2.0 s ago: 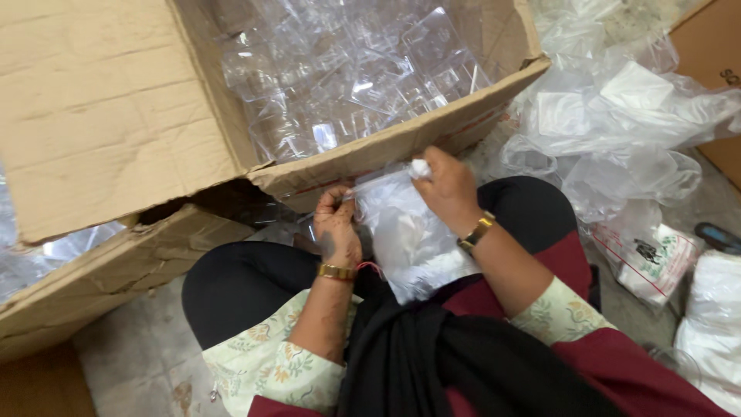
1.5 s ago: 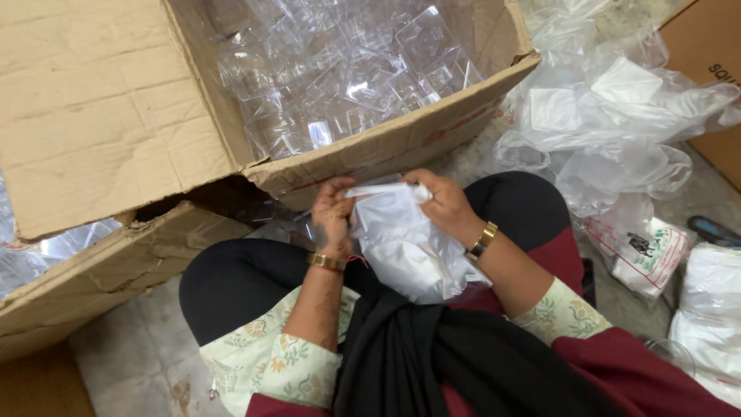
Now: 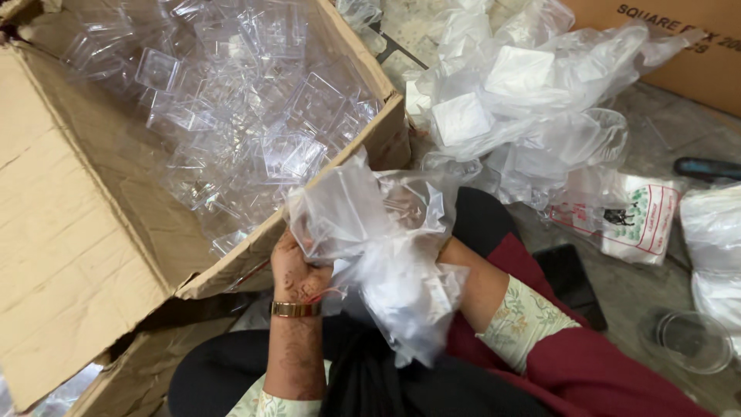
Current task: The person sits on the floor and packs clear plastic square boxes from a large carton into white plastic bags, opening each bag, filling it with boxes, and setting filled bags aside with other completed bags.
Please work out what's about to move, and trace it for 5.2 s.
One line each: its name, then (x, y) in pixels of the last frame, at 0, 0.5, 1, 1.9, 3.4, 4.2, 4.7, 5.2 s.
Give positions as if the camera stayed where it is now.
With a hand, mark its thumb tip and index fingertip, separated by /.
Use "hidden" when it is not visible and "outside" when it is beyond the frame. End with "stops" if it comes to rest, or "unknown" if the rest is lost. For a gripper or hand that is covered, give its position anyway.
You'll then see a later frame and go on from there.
bunch of white plastic bags: (411, 295) (396, 309) (396, 304) (416, 318) (406, 298) (389, 288) (404, 284) (403, 286)
clear square box in thin bag: (342, 208) (425, 228) hidden hidden hidden hidden hidden hidden
clear square box in thin bag: hidden hidden hidden (332, 295) (341, 280) (348, 264) (351, 264) (354, 244)
left hand: (298, 216)/(312, 204) (363, 163)/(390, 154) (374, 194)/(381, 175) (297, 264)/(307, 270) (319, 258)/(313, 250) (321, 252)/(312, 239) (322, 249)/(314, 239) (326, 249)/(323, 240)
right hand: (354, 220)/(353, 213) (338, 235)/(338, 225) (347, 224)/(347, 213) (353, 274)/(349, 275) (351, 237)/(358, 232) (359, 229)/(346, 222) (368, 224)/(363, 221) (370, 241)/(367, 230)

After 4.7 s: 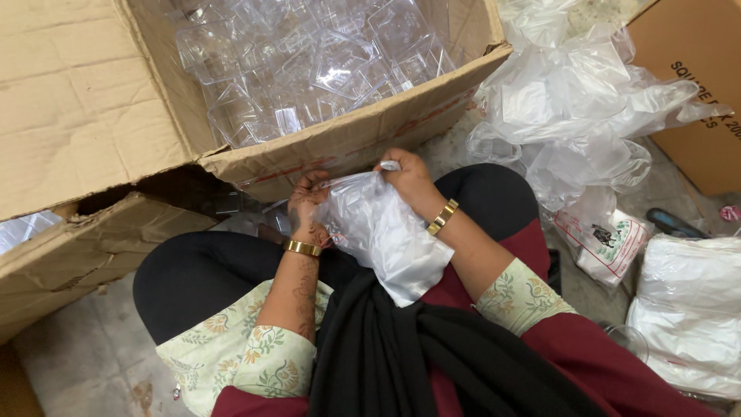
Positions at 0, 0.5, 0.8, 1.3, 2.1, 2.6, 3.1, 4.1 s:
bunch of white plastic bags: (399, 243) (390, 247) (388, 246) (399, 256) (394, 253) (376, 237) (367, 264) (389, 252)
clear square box in thin bag: (353, 208) (357, 191) (357, 192) (373, 203) (374, 223) (358, 273) (494, 193) hidden
left hand: (329, 183)/(324, 170) (327, 186)/(329, 176) (328, 185)/(329, 173) (342, 188)/(350, 186) (360, 201)/(356, 197) (341, 244)/(348, 242) (493, 127)/(488, 141) (379, 199)/(355, 169)
right hand: (383, 175)/(381, 170) (374, 194)/(372, 182) (383, 195)/(377, 183) (372, 179)/(370, 173) (365, 177)/(369, 168) (367, 153)/(368, 155) (361, 140)/(358, 148) (373, 144)/(364, 159)

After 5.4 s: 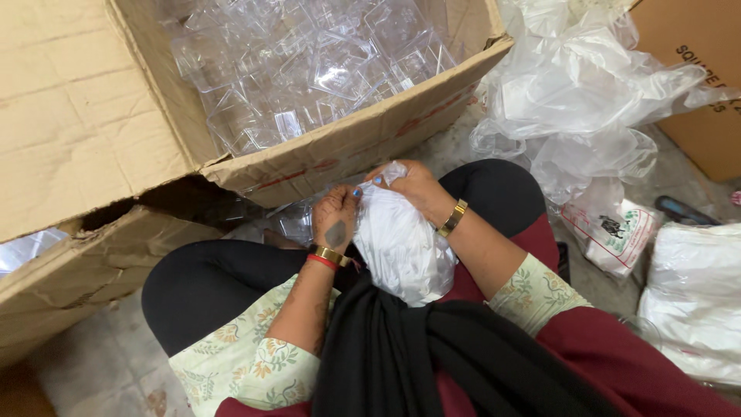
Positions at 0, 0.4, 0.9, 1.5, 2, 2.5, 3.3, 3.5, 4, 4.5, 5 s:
bunch of white plastic bags: (403, 246) (398, 246) (400, 251) (388, 244) (391, 243) (391, 241) (395, 245) (395, 247) (406, 253) (379, 255) (387, 253)
clear square box in thin bag: hidden (365, 196) (355, 212) (357, 209) (358, 208) (366, 203) (364, 199) (367, 201) (386, 200) (377, 220) (391, 233)
left hand: (356, 191)/(354, 195) (327, 180)/(335, 188) (322, 191)/(320, 181) (327, 192)/(322, 179) (324, 190)/(322, 176) (332, 190)/(331, 176) (331, 188)/(334, 177) (333, 184)/(335, 173) (380, 208)/(387, 202) (348, 205)/(349, 198) (370, 227)/(363, 196)
right hand: (379, 186)/(373, 180) (392, 162)/(382, 175) (368, 203)/(370, 200) (375, 178)/(367, 166) (380, 181)/(361, 167) (379, 171)/(371, 161) (371, 180)/(367, 174) (375, 163)/(368, 169) (363, 180)/(354, 179) (350, 173)/(351, 171) (363, 163)/(367, 172)

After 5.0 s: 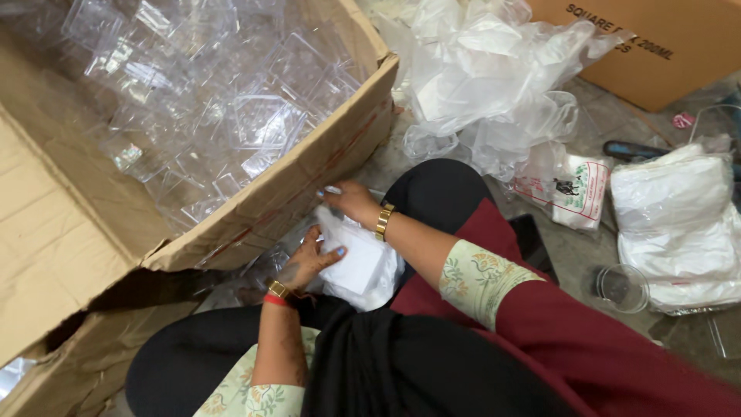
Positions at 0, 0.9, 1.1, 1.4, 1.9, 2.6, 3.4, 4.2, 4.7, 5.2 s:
bunch of white plastic bags: (368, 272) (365, 266) (359, 264) (415, 232) (513, 241) (442, 209) (406, 249) (372, 215) (349, 252) (360, 264)
clear square box in thin bag: (353, 257) (304, 234) (303, 204) (440, 109) (533, 131) stops
loose stack of white plastic bags: hidden hidden hidden (348, 257) (348, 257) (362, 250) (334, 250) (286, 232) hidden hidden
left hand: (341, 253)/(330, 225) (277, 231)/(278, 220) (255, 228)/(269, 217) (268, 220)/(275, 213) (291, 221)/(290, 217) (337, 239)/(317, 234) (337, 229)/(334, 220) (281, 224)/(272, 216) (324, 230)/(333, 216) (354, 253)/(345, 216)
right hand: (319, 195)/(328, 201) (324, 227)/(327, 225) (331, 188)/(328, 202) (469, 126)/(447, 134) (503, 197)/(516, 187) (427, 148)/(424, 140) (352, 212)/(352, 204) (362, 270)/(341, 289) (359, 255)/(289, 234) (336, 217)/(310, 182)

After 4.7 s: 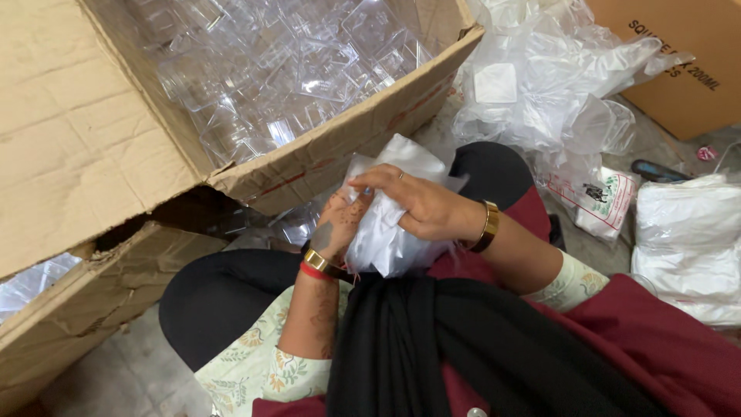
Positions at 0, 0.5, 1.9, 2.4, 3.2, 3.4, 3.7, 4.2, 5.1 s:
bunch of white plastic bags: (396, 214) (405, 227) (398, 221) (392, 231) (425, 252) (411, 232) (405, 174) (410, 176) (400, 217)
left hand: (371, 191)/(378, 181) (396, 218)/(389, 183) (367, 185)/(364, 184) (349, 175)/(346, 180) (284, 180)/(299, 189) (279, 174)/(283, 179) (229, 188)/(238, 192) (363, 220)/(351, 203) (309, 208)/(306, 200)
right hand: (410, 217)/(353, 182) (396, 175)/(381, 134) (394, 156)/(391, 163) (377, 178)/(368, 179) (379, 178)/(372, 196) (373, 171)/(365, 171) (432, 123)/(433, 107) (430, 127)/(428, 136) (372, 213)/(355, 170)

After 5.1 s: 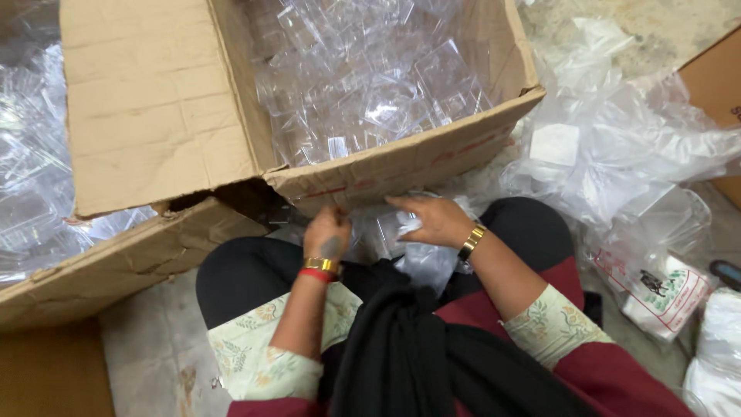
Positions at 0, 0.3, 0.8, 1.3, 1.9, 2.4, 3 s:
bunch of white plastic bags: (426, 253) (420, 262) (510, 257) (511, 262) (508, 263) (463, 273) (439, 278)
clear plastic square box: (373, 229) (382, 210) (481, 174) (467, 180) (449, 185) (398, 218) (385, 211)
left hand: (347, 221)/(347, 213) (345, 209)/(340, 200) (362, 229)/(356, 229) (346, 211)/(341, 212) (371, 247)/(353, 219) (364, 229)/(351, 203) (367, 222)/(363, 198)
right hand: (401, 241)/(395, 198) (388, 250)/(385, 178) (529, 185)/(455, 161) (519, 189)/(441, 171) (502, 192)/(430, 175) (416, 221)/(400, 191) (401, 216)/(390, 194)

